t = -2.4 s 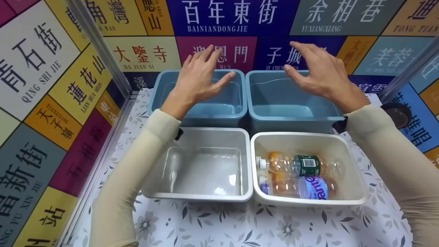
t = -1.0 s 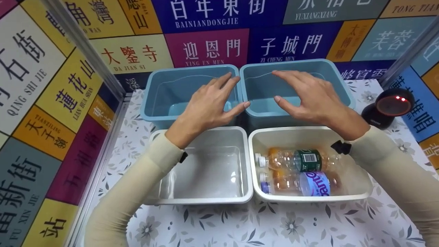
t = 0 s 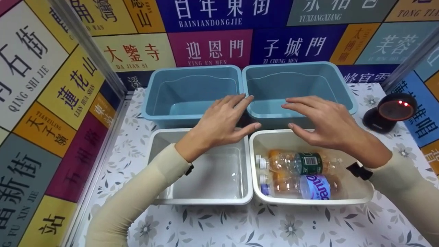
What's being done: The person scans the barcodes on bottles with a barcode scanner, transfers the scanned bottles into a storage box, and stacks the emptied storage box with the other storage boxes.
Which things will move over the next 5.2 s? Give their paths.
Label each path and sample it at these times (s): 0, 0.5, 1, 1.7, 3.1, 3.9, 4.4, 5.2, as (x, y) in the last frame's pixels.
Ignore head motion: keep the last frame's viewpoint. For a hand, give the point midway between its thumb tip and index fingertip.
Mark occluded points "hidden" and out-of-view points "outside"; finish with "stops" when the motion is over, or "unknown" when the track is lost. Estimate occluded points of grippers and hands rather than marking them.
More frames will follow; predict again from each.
clear water bottle with green label and white cap: (303, 163) (303, 163) (303, 163) (303, 163) (303, 163) (304, 156) (306, 148) (318, 141)
left hand: (260, 108) (261, 117) (262, 124) (260, 128) (264, 136) stops
right hand: (290, 115) (294, 125) (297, 133) (300, 141) (293, 158) (297, 155) (303, 146) (314, 132)

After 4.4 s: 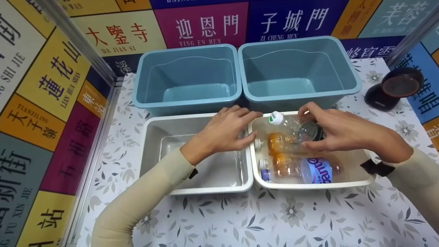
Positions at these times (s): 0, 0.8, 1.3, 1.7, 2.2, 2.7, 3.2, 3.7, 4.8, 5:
clear water bottle with green label and white cap: (307, 130) (321, 123) (326, 117) (338, 110) (359, 101) (372, 95) (383, 92) (396, 92) (409, 93) (411, 93)
right hand: (305, 129) (317, 114) (323, 107) (331, 98) (351, 85) (365, 78) (377, 72) (393, 72) (408, 72) (410, 71)

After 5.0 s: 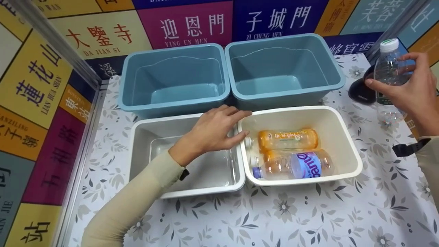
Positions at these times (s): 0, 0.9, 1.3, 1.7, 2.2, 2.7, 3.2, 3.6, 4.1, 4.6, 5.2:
clear water bottle with green label and white cap: (390, 86) (393, 76) (395, 73) (393, 74) (389, 72) (386, 70) (380, 67) (374, 64) (365, 60) (346, 53) (307, 50)
right hand: (388, 65) (392, 62) (394, 60) (392, 61) (388, 61) (385, 59) (380, 57) (373, 57) (362, 53) (343, 47) (305, 49)

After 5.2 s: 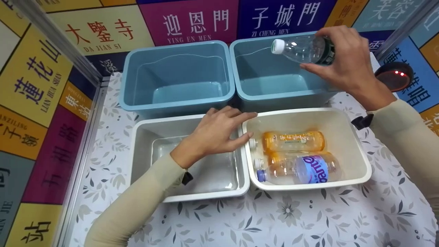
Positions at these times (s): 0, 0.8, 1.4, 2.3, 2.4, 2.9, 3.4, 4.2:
clear water bottle with green label and white cap: (318, 50) (301, 52) (296, 51) (286, 56) (285, 56) (276, 82) stops
right hand: (315, 48) (297, 50) (292, 49) (283, 56) (282, 55) (284, 55) (293, 60) (299, 87)

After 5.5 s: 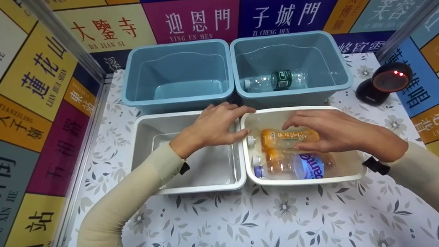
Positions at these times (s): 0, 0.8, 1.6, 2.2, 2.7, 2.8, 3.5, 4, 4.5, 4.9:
clear Ganten water bottle with purple label and cap: (296, 166) (296, 166) (298, 162) (305, 144) (312, 128) (316, 125) (341, 103) (353, 100) (369, 90) (380, 78)
right hand: (294, 138) (294, 152) (297, 161) (304, 140) (313, 125) (316, 122) (341, 102) (353, 98) (370, 84) (390, 70)

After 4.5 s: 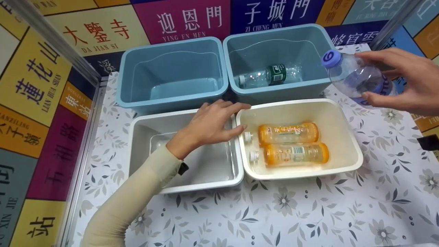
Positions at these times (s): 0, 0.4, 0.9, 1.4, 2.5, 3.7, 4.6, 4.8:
clear Ganten water bottle with purple label and cap: (362, 80) (373, 68) (384, 62) (387, 64) (385, 68) (376, 70) (388, 65) (387, 65)
right hand: (362, 74) (381, 59) (394, 52) (391, 56) (391, 62) (383, 67) (394, 58) (395, 57)

